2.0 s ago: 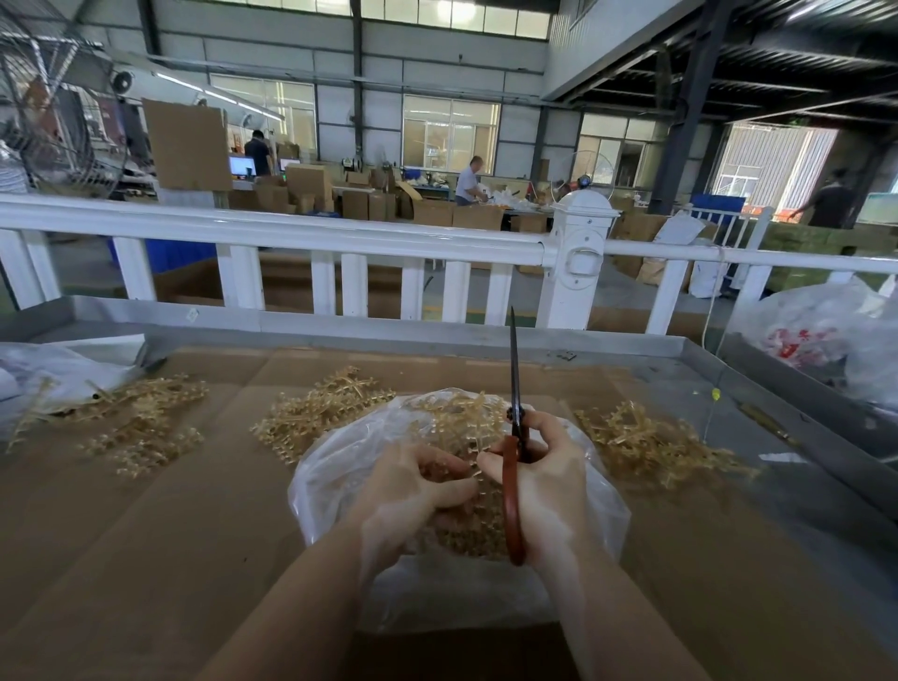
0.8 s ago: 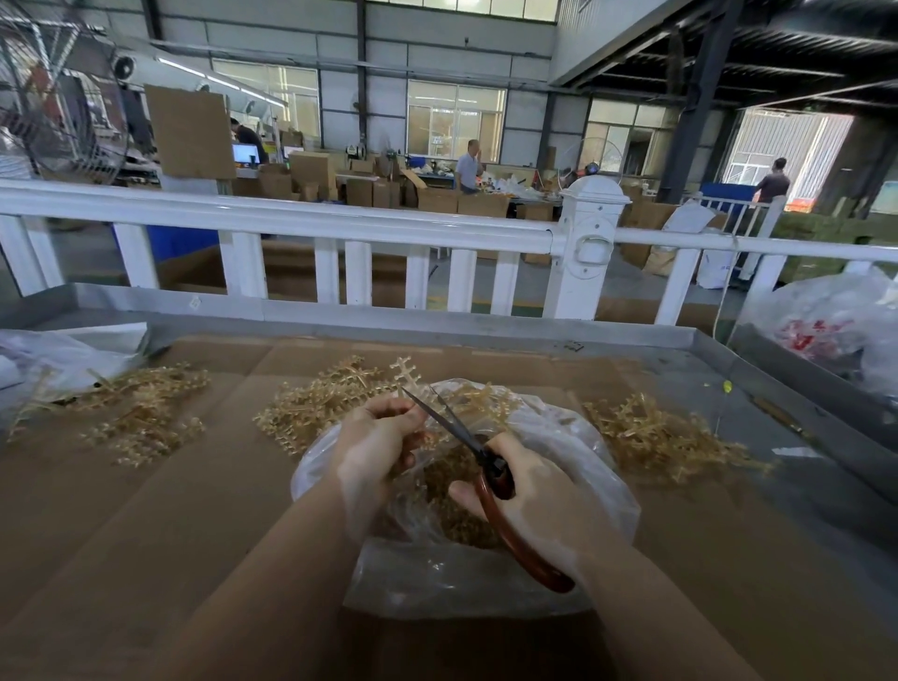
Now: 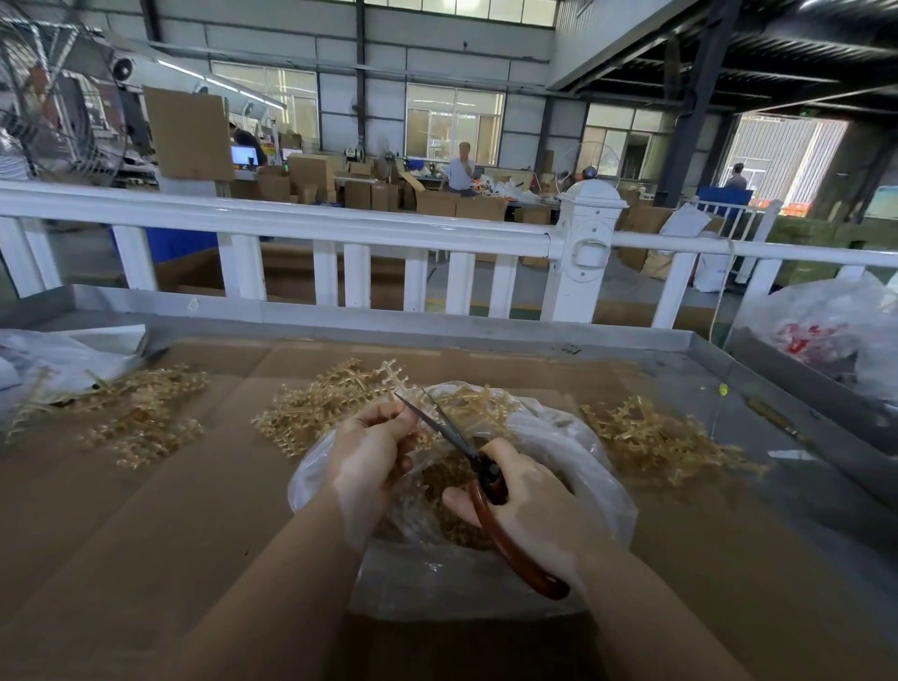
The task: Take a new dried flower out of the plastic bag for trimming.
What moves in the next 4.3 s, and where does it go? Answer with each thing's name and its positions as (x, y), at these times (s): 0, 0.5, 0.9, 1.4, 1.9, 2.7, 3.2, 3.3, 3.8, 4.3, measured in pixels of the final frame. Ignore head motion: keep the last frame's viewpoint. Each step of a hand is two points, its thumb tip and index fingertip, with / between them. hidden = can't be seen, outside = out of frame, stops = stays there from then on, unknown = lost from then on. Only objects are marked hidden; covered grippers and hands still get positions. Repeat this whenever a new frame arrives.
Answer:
golden dried flower sprig: (400, 388) (402, 387) (404, 388) (405, 392) (415, 398) (430, 459) (436, 456) (437, 456) hidden hidden
left hand: (414, 419)/(412, 414) (419, 416)/(419, 416) (426, 413)/(417, 415) (423, 419)/(416, 416) (431, 430)/(427, 426) (441, 439)/(437, 436) (446, 433)/(445, 432) (447, 434)/(446, 434) (451, 432)/(449, 432) (456, 434)/(454, 432)
right hand: (440, 486)/(469, 471) (442, 480)/(471, 471) (443, 478)/(478, 477) (445, 480)/(468, 466) (442, 473)/(480, 488) (436, 481)/(467, 479) (439, 469)/(469, 478) (440, 468)/(470, 476) (442, 454)/(461, 465) (447, 446)/(463, 455)

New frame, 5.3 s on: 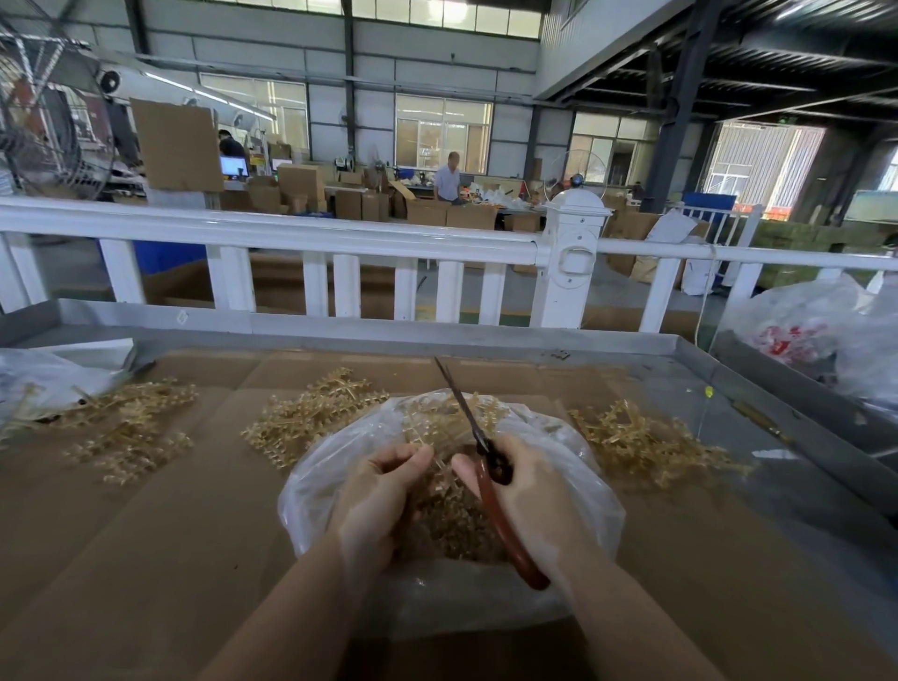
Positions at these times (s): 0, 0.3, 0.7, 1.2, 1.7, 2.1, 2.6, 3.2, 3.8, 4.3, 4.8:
red-handled scissors: (488, 455) (485, 446) (519, 438) (528, 434) (515, 431) (519, 439) (499, 462) (480, 501) (478, 505) (480, 499) (475, 493)
golden dried flower sprig: (442, 463) (455, 455) (460, 461) (466, 435) (468, 427) (462, 448) (440, 461) (425, 472) (419, 471) (415, 462) (411, 435)
left hand: (436, 451)/(435, 459) (452, 455)/(455, 456) (436, 484)/(417, 436) (426, 459)/(381, 425) (444, 447)/(438, 427) (450, 492)/(439, 458) (433, 491)/(428, 452) (420, 480)/(407, 446) (424, 490)/(409, 448) (424, 494)/(406, 440) (420, 468)/(406, 412)
right hand: (450, 454)/(462, 448) (448, 462)/(455, 439) (475, 458)/(490, 435) (484, 442)/(499, 417) (476, 436)/(488, 412) (494, 446)/(498, 416) (464, 469)/(481, 449) (454, 516)/(473, 474) (451, 523)/(472, 482) (451, 515)/(469, 476) (440, 503)/(460, 465)

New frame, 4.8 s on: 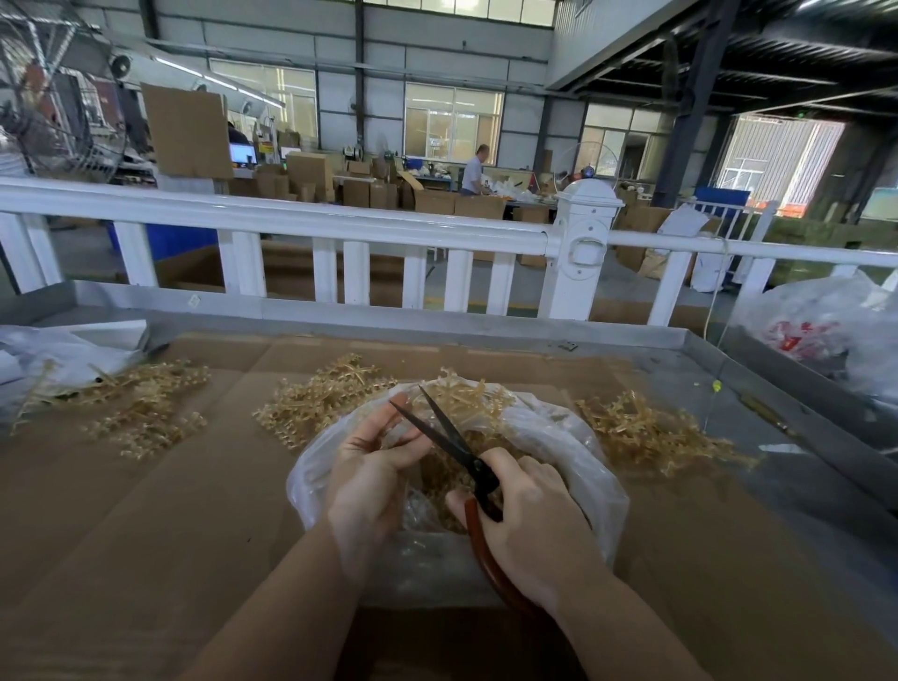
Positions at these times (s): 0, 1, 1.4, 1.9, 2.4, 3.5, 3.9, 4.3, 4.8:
red-handled scissors: (483, 476) (482, 481) (484, 488) (488, 464) (516, 426) (501, 433) (515, 435) (502, 439) (501, 496)
golden dried flower sprig: (421, 418) (427, 419) (434, 431) (453, 449) (476, 440) (468, 437) (467, 442) (458, 449) (419, 440)
left hand: (429, 451)/(416, 396) (432, 453)/(420, 400) (428, 443)/(425, 417) (438, 456)/(421, 439) (461, 443)/(462, 425) (453, 455)/(470, 434) (465, 469)/(447, 411) (460, 482)/(435, 420) (435, 466)/(405, 416)
right hand: (449, 484)/(468, 449) (439, 488)/(467, 477) (444, 489)/(464, 466) (448, 467)/(469, 467) (488, 431)/(487, 417) (471, 449)/(468, 433) (485, 447)/(484, 427) (477, 455)/(476, 438) (467, 504)/(481, 471)

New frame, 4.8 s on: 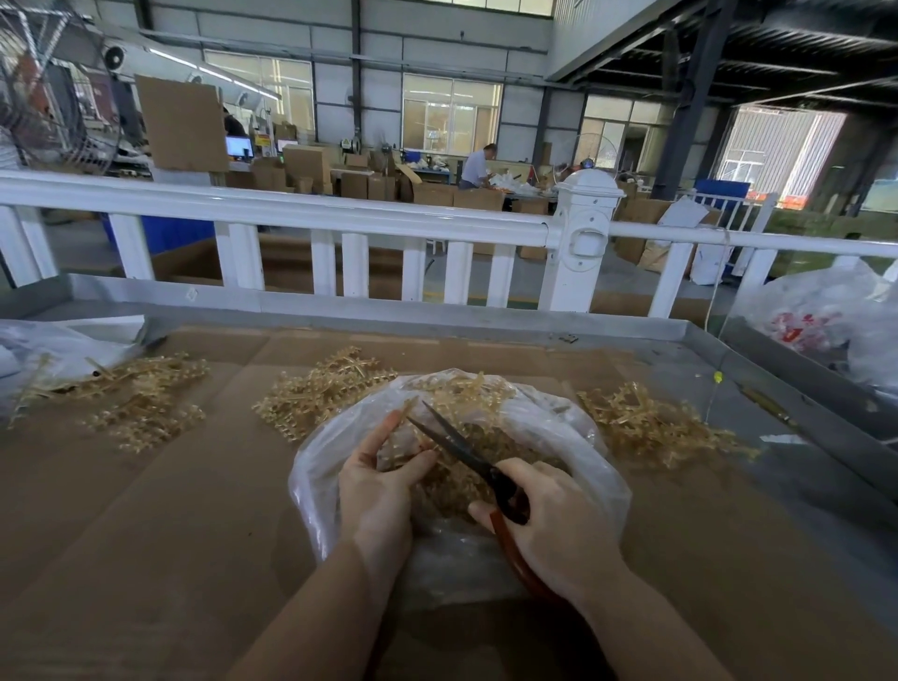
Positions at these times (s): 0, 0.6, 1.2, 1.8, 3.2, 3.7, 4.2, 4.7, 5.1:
red-handled scissors: (502, 487) (493, 490) (482, 490) (483, 494) (478, 477) (479, 478) (484, 461) (486, 454) (483, 464)
golden dried flower sprig: (420, 433) (405, 423) (406, 420) (405, 422) (420, 422) (421, 426) (437, 435) (439, 436) (444, 450)
left hand: (436, 458)/(405, 408) (415, 453)/(401, 408) (415, 450)/(403, 410) (415, 454)/(402, 413) (419, 425)/(421, 397) (422, 426)/(424, 399) (436, 449)/(428, 412) (437, 453)/(443, 427) (435, 452)/(456, 434)
right hand: (468, 496)/(482, 463) (456, 504)/(471, 471) (449, 506)/(476, 482) (451, 513)/(474, 484) (457, 495)/(475, 469) (457, 485)/(472, 469) (447, 462)/(470, 469) (454, 461)/(476, 441) (460, 479)/(480, 454)

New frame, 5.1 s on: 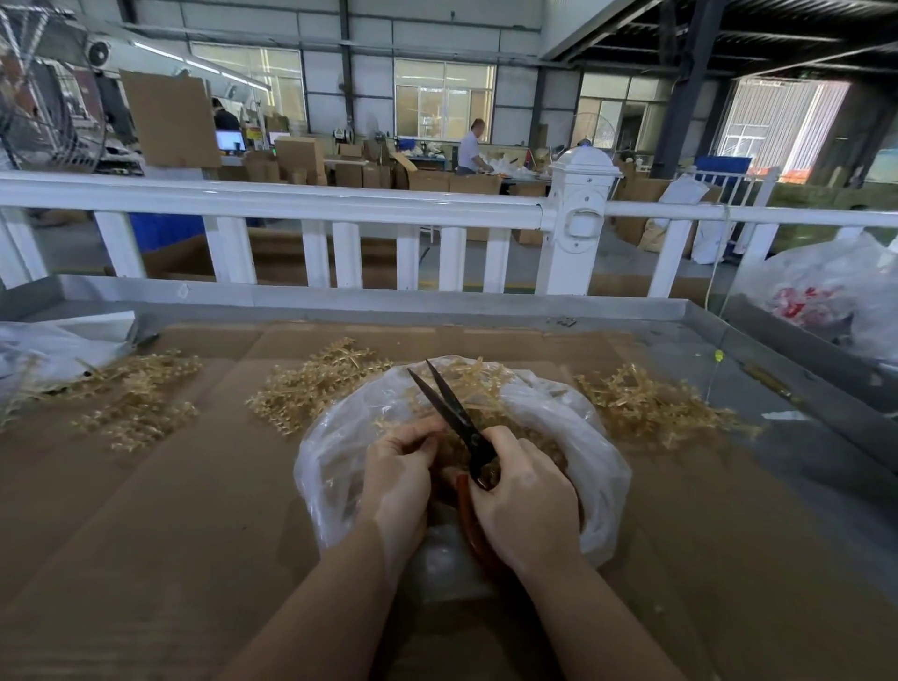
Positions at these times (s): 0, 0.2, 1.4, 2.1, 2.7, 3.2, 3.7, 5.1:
golden dried flower sprig: (441, 438) (438, 439) (439, 445) (431, 427) (430, 424) (426, 416) (399, 401) (411, 395)
left hand: (431, 441)/(452, 421) (433, 434)/(436, 414) (438, 462)/(439, 399) (424, 433)/(393, 432) (420, 441)/(431, 412) (427, 439)/(426, 406) (416, 428)/(395, 380) (412, 425)/(417, 403)
right hand: (456, 467)/(476, 441) (454, 468)/(475, 442) (462, 470)/(480, 440) (463, 473)/(479, 438) (464, 474)/(478, 437) (458, 473)/(474, 434) (455, 480)/(466, 445) (453, 458)/(456, 438)

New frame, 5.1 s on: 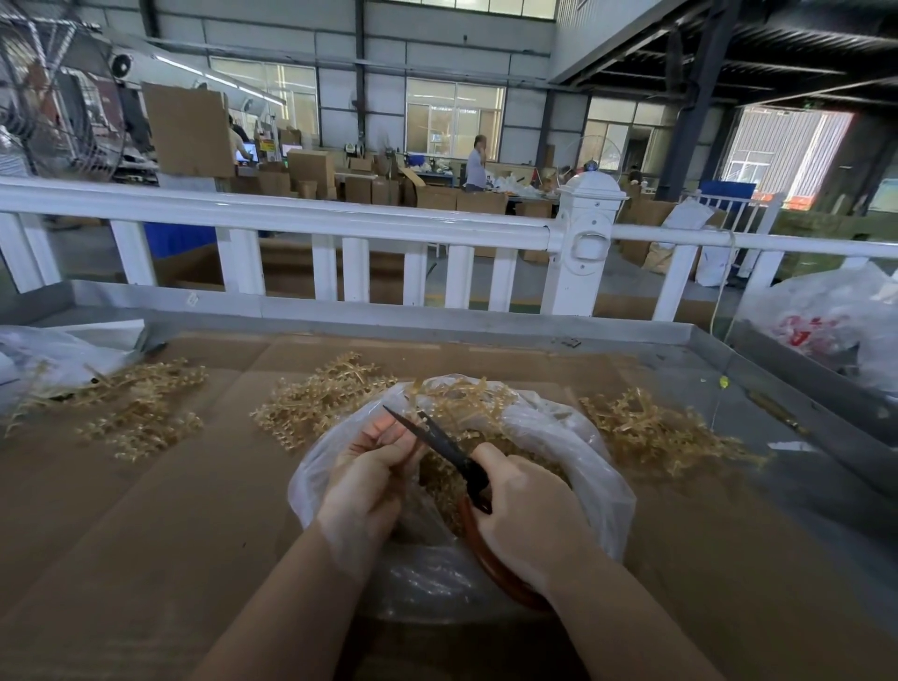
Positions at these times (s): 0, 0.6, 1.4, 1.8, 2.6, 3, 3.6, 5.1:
red-handled scissors: (474, 476) (471, 478) (475, 488) (473, 491) (479, 495) (481, 496) (471, 488) (479, 476)
golden dried flower sprig: (414, 414) (419, 411) (432, 436) (437, 441) (426, 442) (423, 441) (423, 445) hidden
left hand: (414, 445)/(419, 422) (423, 442)/(413, 431) (403, 409)/(389, 392) (396, 416)/(418, 409) (397, 414)/(405, 414) (410, 460)/(398, 410) (418, 453)/(398, 412) (434, 461)/(371, 400)
right hand: (454, 480)/(458, 460) (452, 472)/(456, 461) (457, 485)/(462, 471) (456, 491)/(460, 469) (452, 505)/(460, 480) (446, 509)/(459, 477) (439, 501)/(457, 470) (447, 484)/(466, 463)

